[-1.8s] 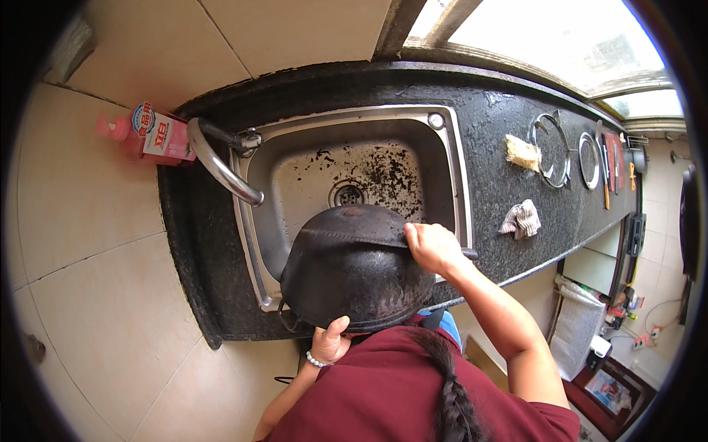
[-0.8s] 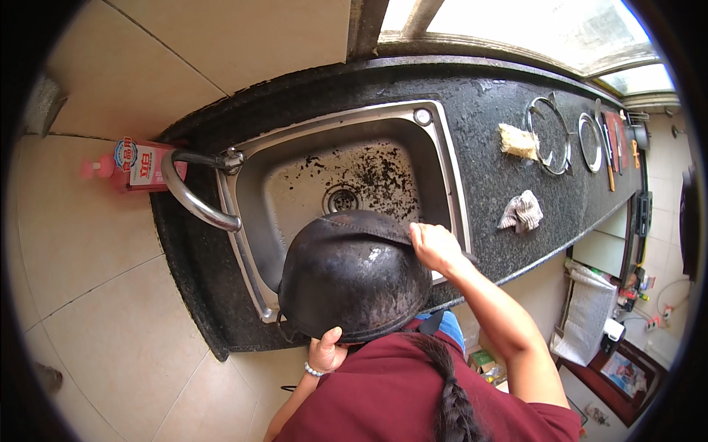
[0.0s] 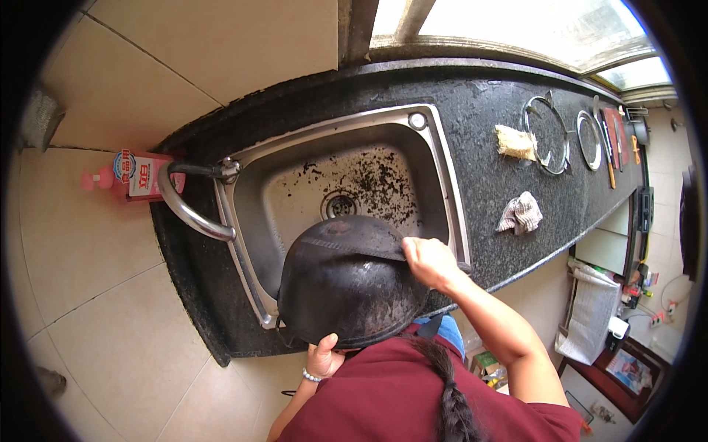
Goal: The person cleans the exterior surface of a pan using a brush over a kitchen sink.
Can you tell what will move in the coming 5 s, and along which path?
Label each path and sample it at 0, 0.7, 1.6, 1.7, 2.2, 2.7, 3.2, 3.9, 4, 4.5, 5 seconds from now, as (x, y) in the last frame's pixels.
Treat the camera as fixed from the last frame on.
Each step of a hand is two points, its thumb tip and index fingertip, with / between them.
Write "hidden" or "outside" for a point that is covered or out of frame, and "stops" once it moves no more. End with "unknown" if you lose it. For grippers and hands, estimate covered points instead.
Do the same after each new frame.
long black ridged knife: (385, 255) (382, 252) (375, 248) (374, 262) (376, 254) (368, 269) (366, 265) (380, 244) (367, 267) (370, 258) (370, 255)
right hand: (410, 238)/(413, 248) (396, 232)/(406, 242) (391, 238)/(404, 242) (391, 249)/(405, 252) (390, 234)/(404, 244) (380, 244)/(396, 255) (381, 239)/(396, 248) (388, 229)/(403, 243) (384, 237)/(399, 250) (378, 234)/(397, 246) (375, 234)/(393, 244)

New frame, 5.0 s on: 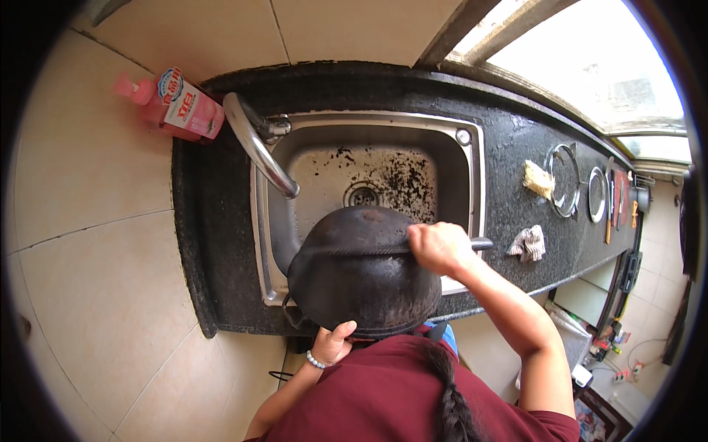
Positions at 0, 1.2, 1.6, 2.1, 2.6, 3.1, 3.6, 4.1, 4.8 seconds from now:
long black ridged knife: (396, 249) (423, 230) (401, 245) (412, 258) (405, 267) (395, 283) (400, 275) (382, 297) (416, 256)
left hand: (351, 322)/(352, 297) (348, 325)/(347, 298) (343, 323)/(341, 295) (333, 318)/(337, 297) (333, 310)/(337, 291) (336, 309)/(340, 290) stops
right hand: (408, 229)/(418, 244) (434, 217)/(437, 234) (427, 228)/(430, 240) (428, 253)/(430, 256) (429, 256)/(428, 262) (417, 270)/(422, 275) (422, 263)/(426, 270) (401, 277)/(411, 279) (436, 251)/(434, 257)

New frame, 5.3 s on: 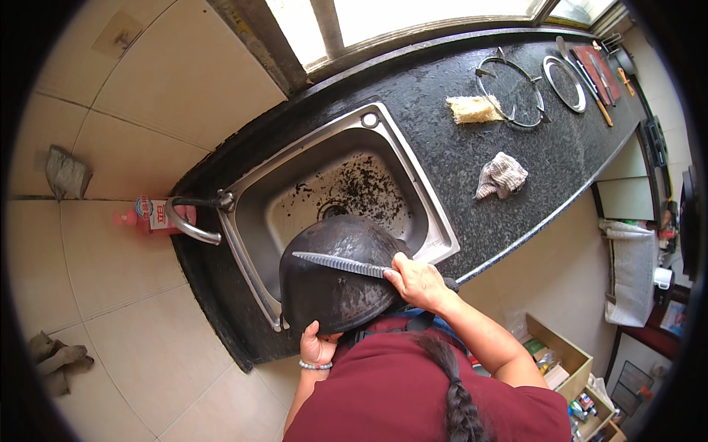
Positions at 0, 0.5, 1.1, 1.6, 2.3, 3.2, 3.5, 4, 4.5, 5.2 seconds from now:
black wok: (343, 273) (334, 258) (321, 247) (316, 248) (315, 248) (316, 248) (318, 249) (320, 249) (321, 250) (322, 256)
long black ridged knife: (372, 271) (410, 207) (349, 239) (341, 258) (343, 250) (350, 253) (379, 222) (357, 253) (374, 262) (365, 269)
left hand: (313, 322)/(321, 309) (299, 298)/(304, 288) (307, 276)/(315, 269) (306, 279)/(309, 267) (307, 279)/(308, 266) (307, 279)/(310, 267) (306, 281)/(308, 268) (299, 283)/(304, 271) (300, 285)/(306, 272) (303, 293)/(300, 279)
right hand: (389, 267)/(401, 263) (426, 232)/(434, 233) (373, 259)/(373, 237) (377, 263)/(362, 244) (373, 252)/(371, 242) (388, 260)/(369, 239) (415, 241)/(401, 224) (394, 258)/(384, 241) (403, 261)/(418, 252) (391, 258)/(406, 252)

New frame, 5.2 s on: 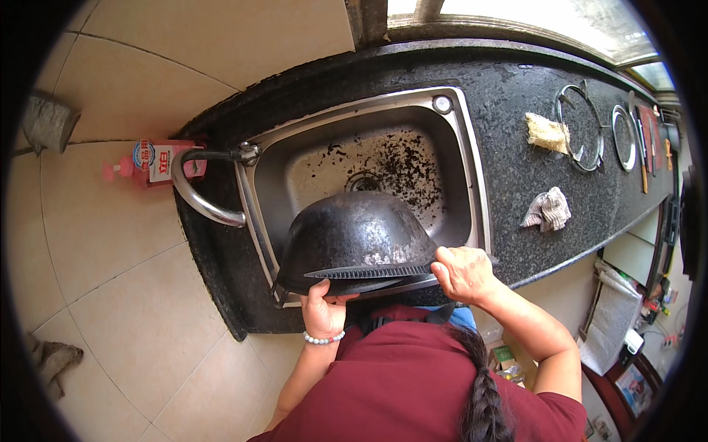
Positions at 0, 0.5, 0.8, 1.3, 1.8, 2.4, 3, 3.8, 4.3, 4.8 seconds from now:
long black ridged knife: (398, 270) (387, 232) (388, 266) (381, 262) (385, 240) (380, 258) (389, 233) (374, 267) (379, 257) (380, 248)
right hand: (430, 266)/(445, 263) (412, 231)/(426, 233) (419, 252)/(430, 254) (411, 243)/(423, 246) (412, 231)/(423, 235) (408, 236)/(421, 239) (421, 223)/(429, 230) (402, 245)/(417, 246) (405, 234)/(418, 235) (409, 220)/(424, 224)

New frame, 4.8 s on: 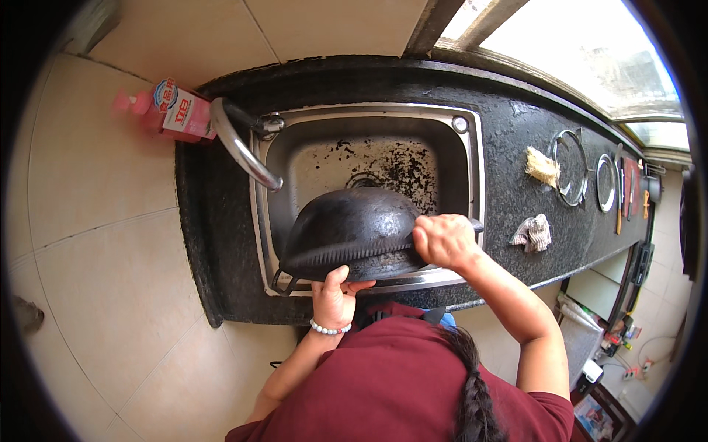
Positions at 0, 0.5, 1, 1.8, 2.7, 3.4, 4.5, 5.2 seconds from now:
long black ridged knife: (386, 245) (377, 258) (370, 265) (387, 241) (373, 284) (393, 255) (379, 269) (393, 251)
left hand: (341, 269)/(342, 251) (347, 275)/(348, 258) (347, 275)/(350, 260) (350, 277)/(354, 262) (344, 283)/(351, 271) (351, 287)/(350, 262) (350, 286)/(349, 261) (335, 283)/(344, 268)
right hand: (419, 222)/(430, 228) (403, 243)/(416, 246) (396, 249)/(412, 251) (414, 224)/(429, 230) (404, 268)/(418, 271) (422, 243)/(434, 248) (407, 241)/(421, 245) (429, 236)/(436, 246)

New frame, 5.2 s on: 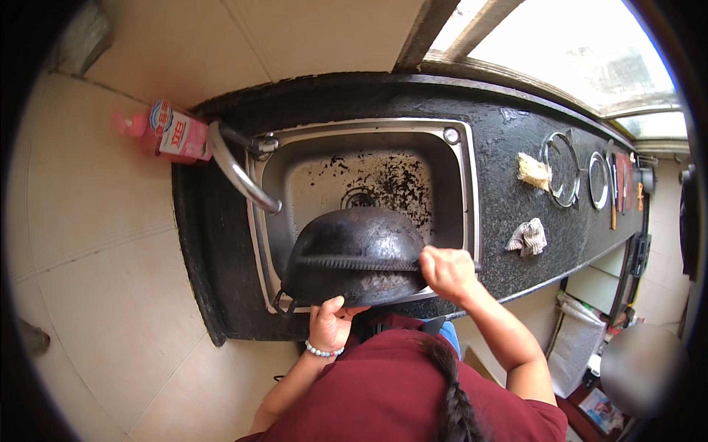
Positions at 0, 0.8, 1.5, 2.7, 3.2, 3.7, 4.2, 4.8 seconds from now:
black wok: (356, 257) (367, 242) (352, 254) (353, 250) (362, 260) (361, 259) (362, 263) (365, 262)
long black ridged knife: (392, 264) (426, 232) (374, 272) (409, 247) (392, 299) (401, 277) (392, 303) (391, 302)
left hand: (336, 298)/(344, 283) (345, 274)/(354, 268) (346, 287)/(359, 285) (310, 304)/(309, 285) (321, 321)/(317, 312) (325, 323)/(323, 301) (321, 325)/(318, 310) (320, 323)/(314, 315)
right hand: (426, 248)/(433, 257) (446, 241)/(438, 248) (392, 298)/(409, 275) (420, 275)/(429, 257) (420, 280)/(432, 282) (431, 257)/(439, 262) (421, 281)/(429, 284) (417, 280)/(427, 285)

